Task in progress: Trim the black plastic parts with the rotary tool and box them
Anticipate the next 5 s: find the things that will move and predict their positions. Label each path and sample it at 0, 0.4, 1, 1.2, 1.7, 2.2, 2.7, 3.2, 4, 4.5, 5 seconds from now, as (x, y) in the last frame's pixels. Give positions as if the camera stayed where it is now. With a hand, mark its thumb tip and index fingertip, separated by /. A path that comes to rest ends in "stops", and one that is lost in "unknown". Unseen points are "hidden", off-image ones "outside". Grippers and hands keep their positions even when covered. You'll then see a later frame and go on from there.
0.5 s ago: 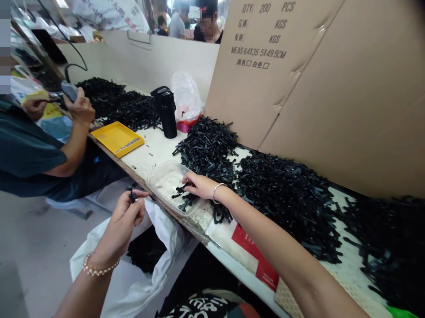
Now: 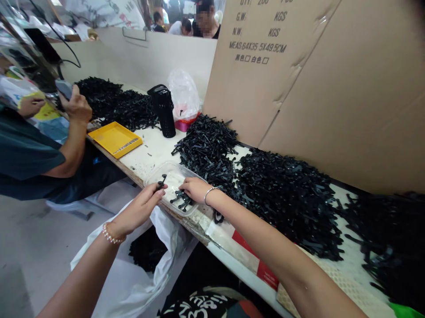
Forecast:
black plastic part: (161, 184) (174, 182) (183, 188) (185, 189) (187, 189) (187, 189) (188, 189) (187, 190) stops
black plastic part: (180, 194) (181, 197) (189, 198) (189, 198) (189, 198) (189, 198) (189, 198) hidden hidden hidden hidden
left hand: (164, 192)/(166, 191) (175, 188)/(172, 183) (186, 194)/(180, 194) (186, 195)/(181, 192) (187, 196)/(182, 194) (187, 196)/(181, 196) (188, 194)/(183, 198) (183, 192)/(183, 193) (185, 193)/(184, 197) (184, 191)/(185, 191) (183, 191)/(185, 192)
right hand: (184, 190)/(178, 191) (185, 191)/(177, 193) (259, 238)/(246, 225) (273, 261)/(257, 245) (287, 283)/(269, 263) (261, 276)/(246, 258) (230, 241)/(219, 231) (193, 215)/(191, 203) (192, 204)/(191, 204) (191, 201)/(190, 201) (196, 203)/(195, 203)

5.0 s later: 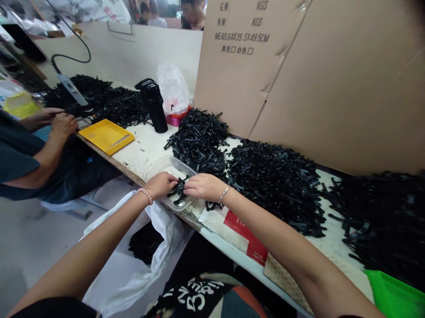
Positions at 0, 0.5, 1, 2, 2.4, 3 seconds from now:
right hand: (188, 192)/(188, 193) (191, 191)/(186, 190) (194, 189)/(184, 186) (270, 238)/(255, 230) (300, 278)/(281, 263) (315, 304)/(293, 282)

